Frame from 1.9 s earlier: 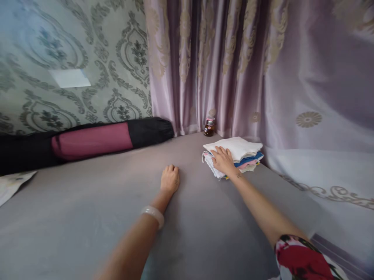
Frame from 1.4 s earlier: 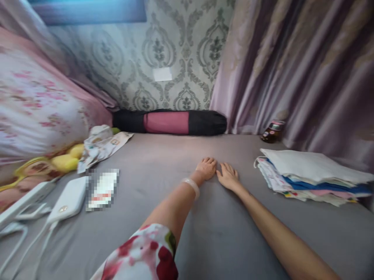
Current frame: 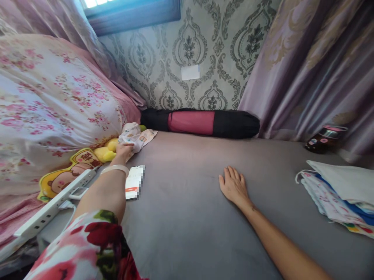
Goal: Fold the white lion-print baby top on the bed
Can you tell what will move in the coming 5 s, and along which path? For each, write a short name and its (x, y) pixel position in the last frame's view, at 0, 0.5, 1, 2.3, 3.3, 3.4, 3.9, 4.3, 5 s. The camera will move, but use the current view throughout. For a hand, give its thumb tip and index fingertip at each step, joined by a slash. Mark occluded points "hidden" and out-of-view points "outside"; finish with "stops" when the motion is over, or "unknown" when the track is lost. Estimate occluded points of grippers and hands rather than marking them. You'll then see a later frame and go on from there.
white lion-print baby top: (135, 138) (163, 146) (207, 159) (252, 190) (254, 186) (254, 184) (260, 185) (259, 186) (255, 187)
left hand: (138, 145)/(137, 143) (177, 147)/(179, 142) (226, 163)/(229, 159) (237, 168)/(239, 169) (224, 164)/(224, 168) (225, 163)/(224, 166) (222, 170)/(225, 165) (220, 166)/(222, 165) (212, 157)/(216, 155)
right hand: (222, 177)/(225, 169) (221, 178)/(224, 171) (226, 176)/(231, 162) (259, 173)/(252, 172) (261, 167)/(259, 168) (264, 166)/(264, 168) (271, 163)/(267, 165) (266, 168)/(261, 167) (270, 171)/(269, 171)

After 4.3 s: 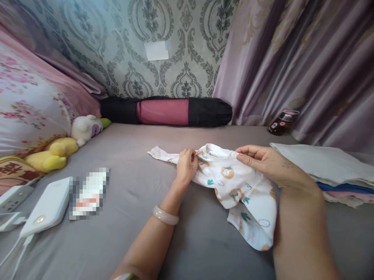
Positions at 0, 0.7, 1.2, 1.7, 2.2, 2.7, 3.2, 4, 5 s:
white lion-print baby top: (229, 176) (224, 174) (209, 167) (202, 127) (208, 127) (205, 135) (201, 130) (196, 180) (195, 183)
left hand: (194, 157)/(197, 156) (185, 150)/(189, 147) (160, 137)/(163, 136) (151, 89)/(154, 92) (167, 92)/(167, 95) (162, 88)/(164, 91) (156, 88)/(160, 90) (166, 139)/(169, 142) (181, 144)/(180, 144)
right hand: (235, 157)/(232, 155) (240, 158)/(239, 157) (240, 157)/(237, 153) (259, 94)/(256, 100) (248, 94)/(247, 101) (246, 91)/(243, 97) (244, 97)/(240, 100) (219, 143)/(218, 144) (206, 146)/(206, 147)

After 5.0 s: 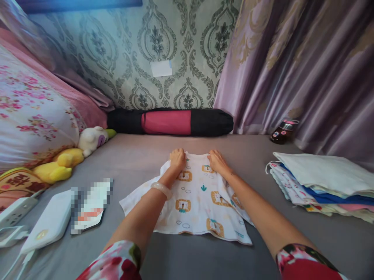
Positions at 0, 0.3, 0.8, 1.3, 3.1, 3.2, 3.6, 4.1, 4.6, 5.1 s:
white lion-print baby top: (199, 194) (196, 188) (195, 183) (200, 181) (193, 175) stops
left hand: (184, 154)/(183, 154) (181, 151)/(180, 151) (181, 148)/(182, 148) (211, 158)/(214, 157) (227, 164)/(218, 154) (227, 164)/(218, 155) (227, 165)/(218, 155) (227, 164)/(217, 155) (226, 165)/(218, 156) (207, 193)/(205, 178)
right hand: (209, 156)/(208, 156) (205, 152)/(205, 152) (204, 147)/(205, 148) (221, 167)/(226, 170) (238, 151)/(236, 152) (230, 150)/(229, 152) (219, 155)/(220, 155) (225, 153)/(222, 151) (243, 160)/(244, 156) (212, 156)/(212, 151)

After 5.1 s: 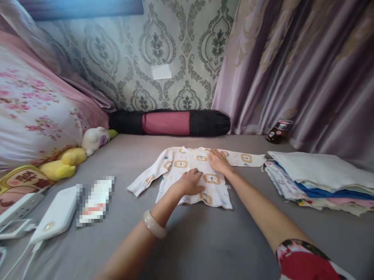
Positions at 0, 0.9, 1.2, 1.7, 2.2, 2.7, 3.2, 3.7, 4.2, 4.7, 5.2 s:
left hand: (204, 189)/(203, 175) (167, 168)/(167, 165) (141, 177)/(138, 173) (140, 178)/(136, 179) (128, 147)/(128, 147) (131, 147)/(132, 147) (133, 147)/(130, 145) (165, 173)/(162, 175) (164, 187)/(161, 189) (164, 192)/(165, 184) (162, 191)/(162, 191)
right hand: (210, 155)/(210, 150) (190, 154)/(193, 148) (177, 159)/(174, 152) (175, 154)/(174, 150) (169, 155)/(172, 149) (165, 158)/(172, 150) (165, 157)/(171, 150) (175, 177)/(177, 165) (221, 199)/(214, 192) (227, 202)/(225, 194) (232, 201)/(225, 196)

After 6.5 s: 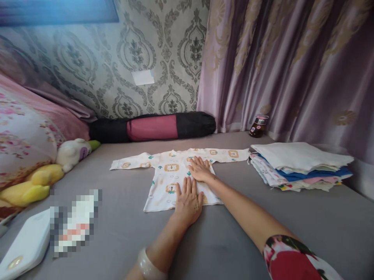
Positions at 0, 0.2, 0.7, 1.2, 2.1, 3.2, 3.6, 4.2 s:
right hand: (189, 166)/(190, 159) (187, 159)/(189, 154) (186, 159)/(189, 154) (168, 159)/(167, 159) (172, 150)/(172, 151) (188, 157)/(191, 151) (193, 156)/(195, 152) (209, 156)/(212, 154)

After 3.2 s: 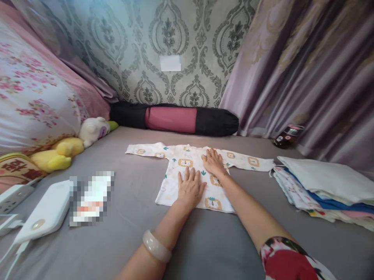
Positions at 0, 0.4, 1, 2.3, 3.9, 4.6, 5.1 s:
white lion-print baby top: (196, 173) (196, 173) (196, 173) (196, 173) (205, 172) (196, 176) (198, 176)
left hand: (204, 182)/(198, 171) (205, 185)/(200, 173) (205, 186)/(200, 174) (204, 186)/(199, 175) (233, 168)/(224, 152) (196, 154)/(193, 152) (196, 155)/(196, 153)
right hand: (204, 156)/(207, 150) (210, 156)/(211, 151) (227, 160)/(230, 157) (260, 165)/(260, 162) (256, 145)/(267, 135) (211, 159)/(207, 147) (234, 158)/(234, 154)

